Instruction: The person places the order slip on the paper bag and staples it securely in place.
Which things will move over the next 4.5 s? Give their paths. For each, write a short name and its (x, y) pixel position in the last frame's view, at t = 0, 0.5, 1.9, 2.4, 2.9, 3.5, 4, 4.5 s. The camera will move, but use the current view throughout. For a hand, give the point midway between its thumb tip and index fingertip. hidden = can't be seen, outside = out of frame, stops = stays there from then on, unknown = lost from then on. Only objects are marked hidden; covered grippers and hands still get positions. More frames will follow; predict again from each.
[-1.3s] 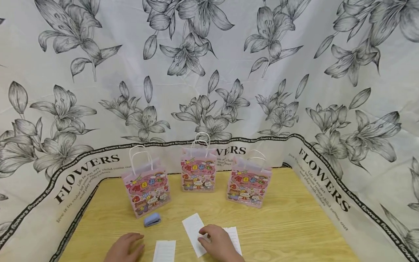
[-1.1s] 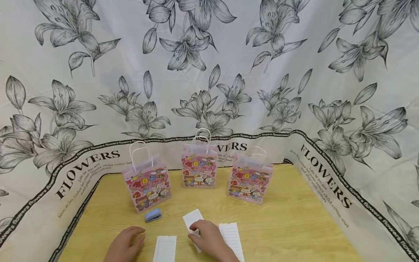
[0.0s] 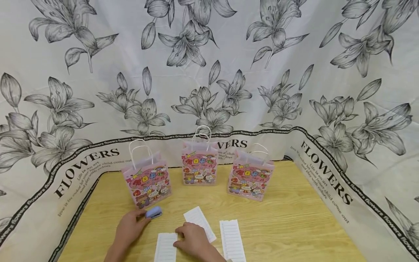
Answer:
small blue stapler: (154, 213) (144, 218) stops
white order slip: (166, 248) (166, 246) (166, 206) (161, 192) (154, 181) (150, 184) stops
left hand: (156, 214) (149, 220) (133, 200) (129, 181) (136, 167) (146, 170) stops
right hand: (181, 237) (182, 238) (175, 195) (170, 179) (164, 170) (158, 170) (159, 163) (162, 169)

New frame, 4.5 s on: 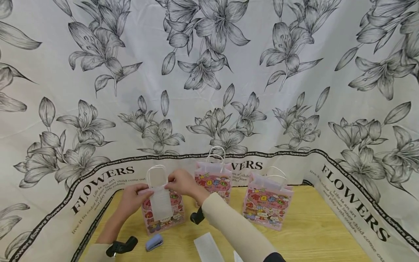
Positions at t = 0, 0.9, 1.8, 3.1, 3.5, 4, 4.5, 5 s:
small blue stapler: (155, 243) (155, 243) (155, 243) (154, 240) (153, 236) (145, 231) (140, 216) (138, 191)
left hand: (160, 190) (161, 188) (148, 190) (165, 236) (161, 233) (156, 227) (151, 207) (145, 182)

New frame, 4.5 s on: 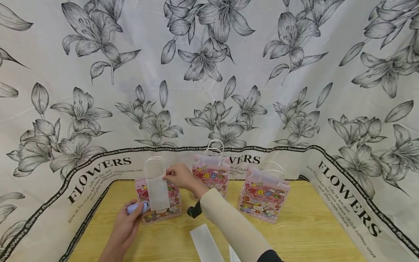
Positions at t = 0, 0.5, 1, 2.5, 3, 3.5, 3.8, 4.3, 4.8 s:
small blue stapler: (137, 208) (136, 183) (146, 172) (156, 177) (153, 179) (154, 178) (152, 178) (152, 179) (153, 181)
left hand: (148, 200) (142, 175) (160, 170) (167, 180) (164, 181) stops
right hand: (171, 178) (171, 178) (171, 178) (169, 177) (169, 178) (165, 186) (163, 187) stops

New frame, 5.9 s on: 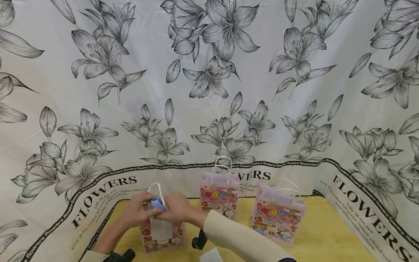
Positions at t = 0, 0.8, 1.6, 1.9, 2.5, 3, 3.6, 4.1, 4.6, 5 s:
small blue stapler: (158, 205) (155, 204) (131, 215) (131, 232) (156, 259) outside outside outside stops
white order slip: (211, 257) (211, 257) (211, 257) (211, 257) (211, 257) (211, 257) outside outside outside (217, 256)
left hand: (168, 207) (167, 207) (143, 209) (143, 225) (166, 249) (174, 259) outside outside (176, 258) (187, 247)
right hand: (168, 213) (167, 215) (168, 201) (181, 204) (223, 239) (225, 248) (221, 250) (223, 254) (226, 244) (226, 229)

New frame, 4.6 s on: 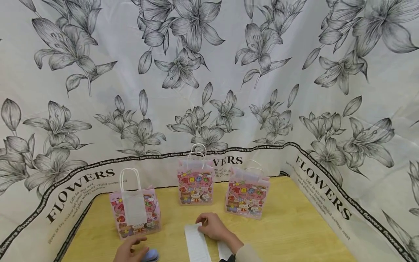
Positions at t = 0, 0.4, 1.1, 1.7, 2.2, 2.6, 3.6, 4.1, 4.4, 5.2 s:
white order slip: (197, 244) (193, 231) (195, 193) (199, 186) (197, 185) (198, 184) (195, 186) (195, 187) stops
pink cartoon paper bag: (196, 183) (196, 183) (196, 183) (196, 182) (197, 184) (197, 185) (196, 189) (195, 189) (193, 193) (192, 193)
left hand: (156, 240) (166, 228) (191, 188) (194, 169) (195, 164) (195, 167) (197, 173) (197, 173) (195, 174) (186, 187)
right hand: (203, 223) (202, 210) (205, 180) (208, 175) (208, 175) (208, 173) (207, 172) (207, 174) stops

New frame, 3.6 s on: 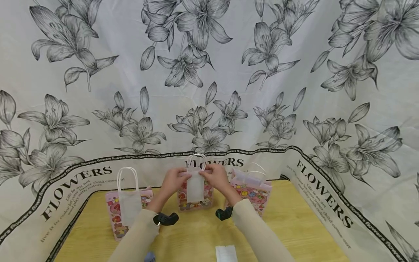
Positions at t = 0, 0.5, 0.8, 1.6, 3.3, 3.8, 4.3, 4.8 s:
small blue stapler: (150, 257) (150, 257) (150, 257) (150, 257) (145, 255) (158, 234) (172, 210) (181, 180)
left hand: (198, 174) (197, 174) (195, 175) (186, 190) (154, 254) unknown

